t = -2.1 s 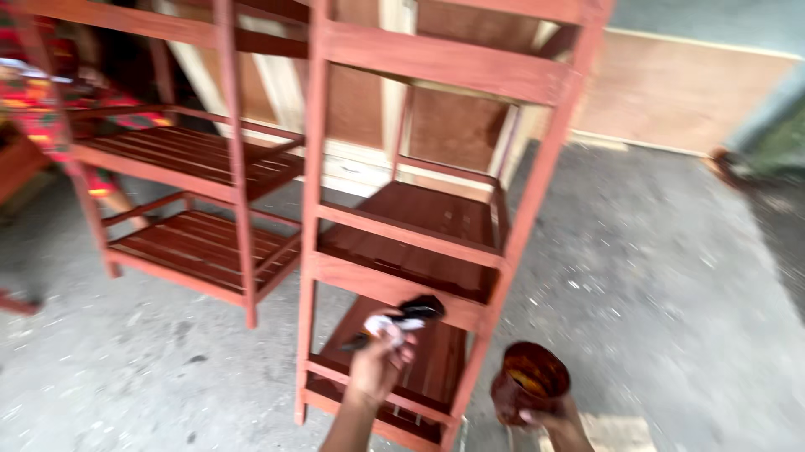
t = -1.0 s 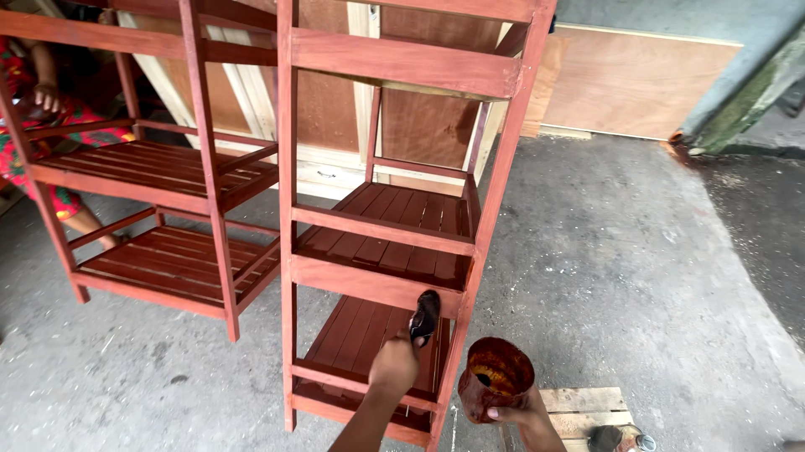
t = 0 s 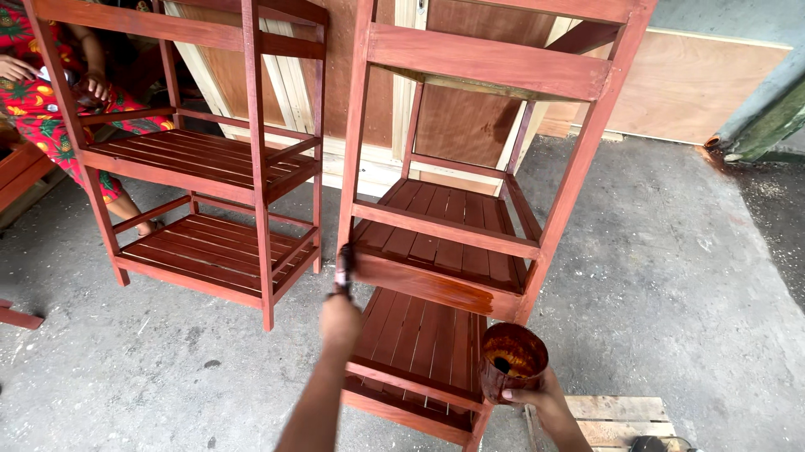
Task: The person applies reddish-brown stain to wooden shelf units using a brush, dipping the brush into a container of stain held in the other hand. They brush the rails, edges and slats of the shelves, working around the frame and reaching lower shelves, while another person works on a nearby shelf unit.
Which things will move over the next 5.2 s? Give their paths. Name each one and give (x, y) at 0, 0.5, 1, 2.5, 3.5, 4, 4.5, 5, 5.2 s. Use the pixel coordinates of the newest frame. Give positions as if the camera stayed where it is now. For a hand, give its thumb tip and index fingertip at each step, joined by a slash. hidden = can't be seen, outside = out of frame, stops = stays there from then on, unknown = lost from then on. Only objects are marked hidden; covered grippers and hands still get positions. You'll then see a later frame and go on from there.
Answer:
cloth-wrapped paintbrush: (343, 276) (344, 280) (373, 289) (373, 296) (455, 317) (497, 321) (438, 314) (486, 337) (442, 322)
reddish-brown stain container: (512, 362) (511, 347) (506, 349) (530, 375) (568, 395) (554, 388) (555, 388) (542, 389) (548, 385)
left hand: (351, 299)/(341, 285) (350, 304)/(350, 293) (369, 307)/(363, 301) (359, 304)/(352, 299) (447, 324)/(434, 324) (489, 331)/(479, 328) (426, 326)/(417, 322) (472, 348)/(459, 349) (427, 334)/(418, 334)
right hand: (504, 391)/(511, 355) (505, 374)/(515, 337) (501, 377)/(511, 340) (519, 404)/(535, 367) (562, 426)/(577, 384) (549, 422)/(563, 377) (551, 421)/(563, 372) (540, 423)/(553, 375) (543, 417)/(555, 371)

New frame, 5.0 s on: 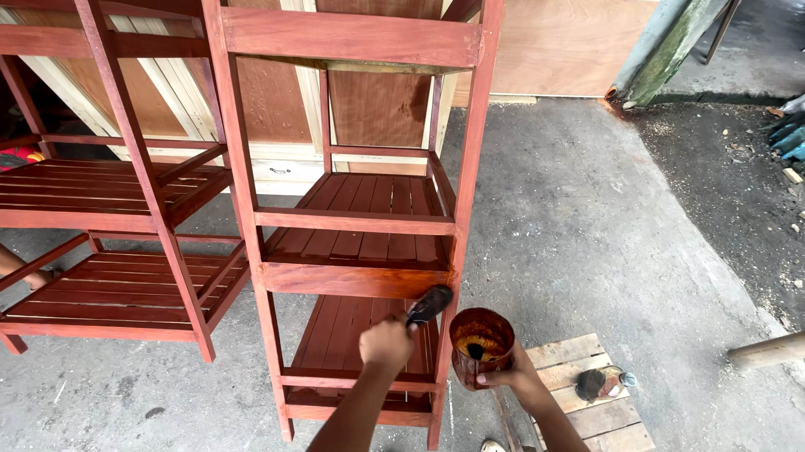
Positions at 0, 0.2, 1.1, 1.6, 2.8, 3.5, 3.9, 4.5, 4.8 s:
cloth-wrapped paintbrush: (423, 310) (378, 306) (288, 300) (270, 295) (436, 307) (283, 285) (281, 287) (463, 363) (508, 376)
reddish-brown stain container: (481, 348) (485, 343) (444, 344) (443, 333) (495, 350) (452, 354) (438, 358) (473, 363) (508, 380)
left hand: (411, 324)/(400, 328) (364, 321)/(356, 323) (305, 321)/(286, 312) (281, 315)/(273, 309) (433, 329)/(428, 327) (277, 302)/(271, 299) (274, 313)/(269, 303) (445, 345)/(442, 339) (501, 371)/(529, 365)
right hand: (482, 380)/(489, 332) (483, 374)/(490, 328) (447, 377)/(448, 325) (446, 364)/(449, 317) (495, 380)/(501, 336) (446, 386)/(459, 338) (429, 388)/(449, 342) (445, 390)/(482, 333) (476, 403)/(526, 348)

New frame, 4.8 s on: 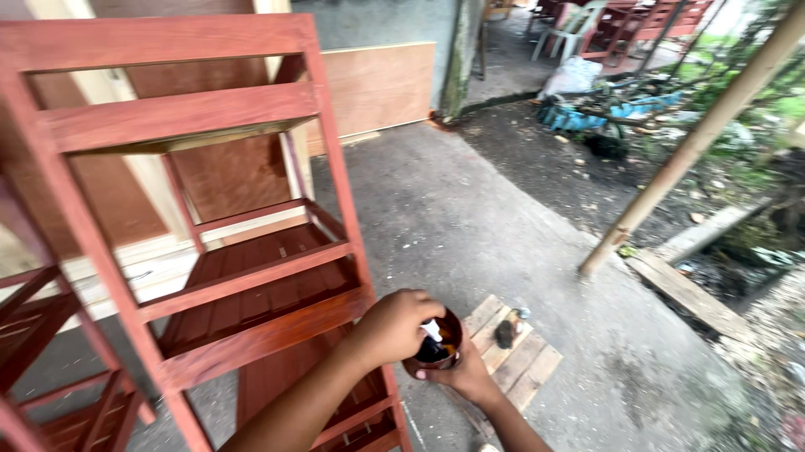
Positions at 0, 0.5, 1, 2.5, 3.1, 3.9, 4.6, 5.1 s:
cloth-wrapped paintbrush: (430, 331) (454, 334) (447, 332) (420, 345) (402, 341) (326, 347) (287, 339) (313, 320)
reddish-brown stain container: (434, 344) (449, 348) (438, 347) (418, 351) (405, 332) (352, 348) (356, 312) (380, 293)
left hand: (424, 331)/(440, 315) (445, 344)/(460, 307) (446, 343)/(461, 298) (405, 347)/(426, 338) (402, 366)/(401, 355) (325, 354)/(319, 335) (260, 345)/(267, 338) (278, 329)/(280, 319)
right hand: (419, 375)/(437, 314) (435, 379)/(455, 318) (426, 376)/(440, 315) (411, 386)/(413, 329) (408, 367)/(400, 330) (354, 381)/(348, 332) (364, 341)/(348, 294) (390, 325)/(373, 267)

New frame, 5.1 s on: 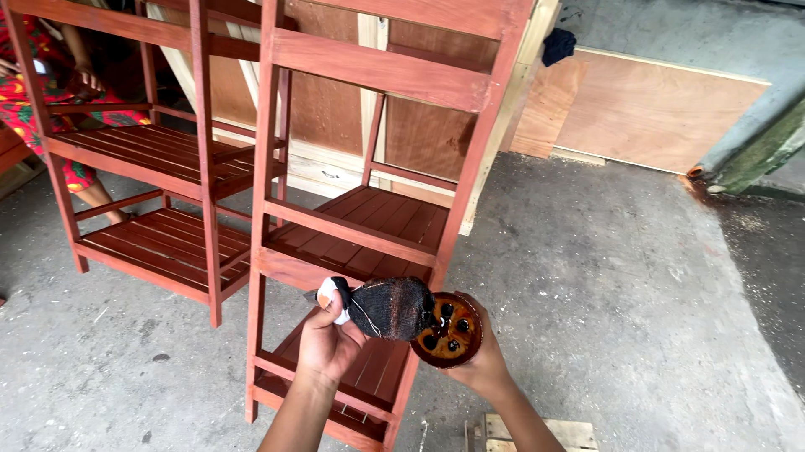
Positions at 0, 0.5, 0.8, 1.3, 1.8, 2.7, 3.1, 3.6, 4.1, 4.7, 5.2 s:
cloth-wrapped paintbrush: (367, 306) (368, 303) (364, 284) (411, 210) (469, 178) (434, 244) (443, 223) (459, 229) (455, 231) (414, 226) (318, 184)
reddish-brown stain container: (447, 329) (465, 334) (463, 324) (497, 315) (496, 304) (503, 294) (499, 291) (495, 293) (496, 293) (486, 286) (484, 278)
left hand: (335, 292)/(345, 285) (331, 291)/(342, 283) (328, 282)/(341, 269) (391, 207)/(396, 207) (453, 171)/(461, 174) (435, 231)/(434, 233) (452, 212)/(450, 216) (466, 219)/(459, 218) (458, 220)/(452, 228) (418, 212)/(417, 216) (324, 166)/(320, 166)
right hand: (432, 365)/(460, 299) (444, 368)/(477, 300) (444, 357)/(476, 301) (471, 330)/(516, 311) (467, 319)/(519, 293) (479, 307)/(518, 286) (472, 306)/(515, 286) (469, 305)/(512, 284) (468, 306)/(509, 289) (458, 296)/(500, 282) (456, 292)/(498, 273)

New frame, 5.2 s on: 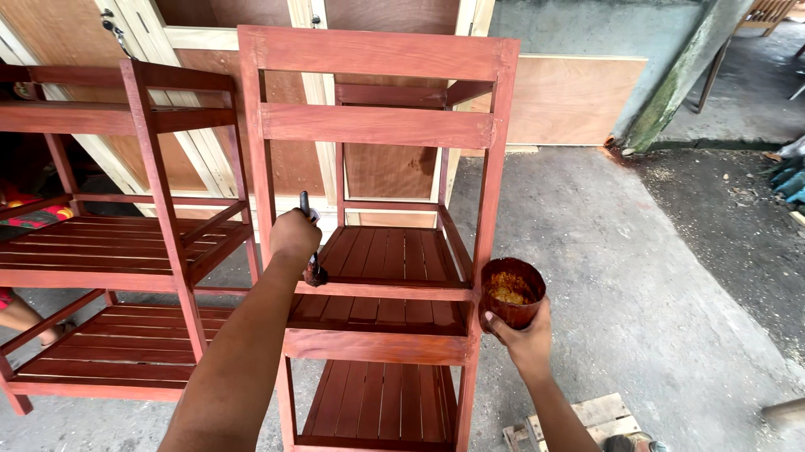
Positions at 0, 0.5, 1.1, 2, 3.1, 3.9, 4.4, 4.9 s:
cloth-wrapped paintbrush: (311, 241) (343, 238) (442, 249) (317, 241) (307, 223) (307, 204) (300, 184) (312, 258)
reddish-brown stain container: (511, 294) (502, 302) (504, 300) (442, 318) (423, 299) (417, 296) (409, 300) (417, 293)
left hand: (313, 222)/(308, 222) (343, 249)/(337, 250) (446, 243)/(439, 246) (315, 252)/(314, 233) (325, 235)/(329, 224) (321, 225)/(319, 211) (320, 204)/(315, 192) (334, 253)/(328, 256)
right hand: (489, 314)/(521, 285) (482, 319)/(511, 296) (484, 317)/(513, 298) (422, 342)/(454, 307) (405, 323)/(442, 287) (399, 319)/(441, 274) (397, 323)/(437, 279) (400, 317)/(440, 281)

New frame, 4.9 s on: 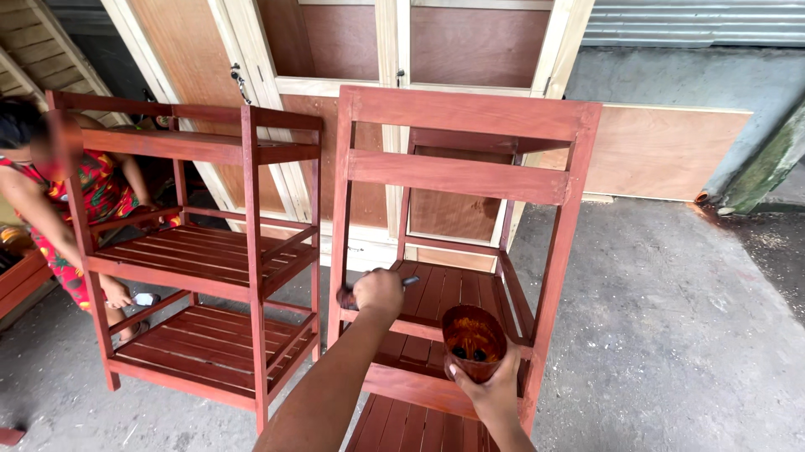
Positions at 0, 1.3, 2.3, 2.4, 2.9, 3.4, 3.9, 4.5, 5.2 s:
cloth-wrapped paintbrush: (374, 291) (374, 239) (356, 352) (391, 358) (522, 384) (415, 351) (352, 354) (347, 342) (506, 369)
reddish-brown stain container: (473, 343) (482, 344) (593, 395) (612, 407) (630, 432) (616, 434) (563, 419) (591, 429) (638, 445)
left hand: (395, 289)/(388, 291) (390, 256)/(391, 249) (367, 357)/(359, 353) (401, 366)/(397, 357) (526, 402)/(526, 386) (412, 366)/(411, 351) (357, 362)/(352, 356) (351, 349)/(343, 342) (514, 388)/(510, 371)
right hand: (453, 365)/(498, 333) (457, 366)/(504, 336) (565, 410)/(619, 387) (582, 421)/(639, 400) (598, 446)/(655, 425) (583, 447)/(640, 427) (532, 434)/(583, 417) (560, 440)/(613, 424) outside/(666, 445)

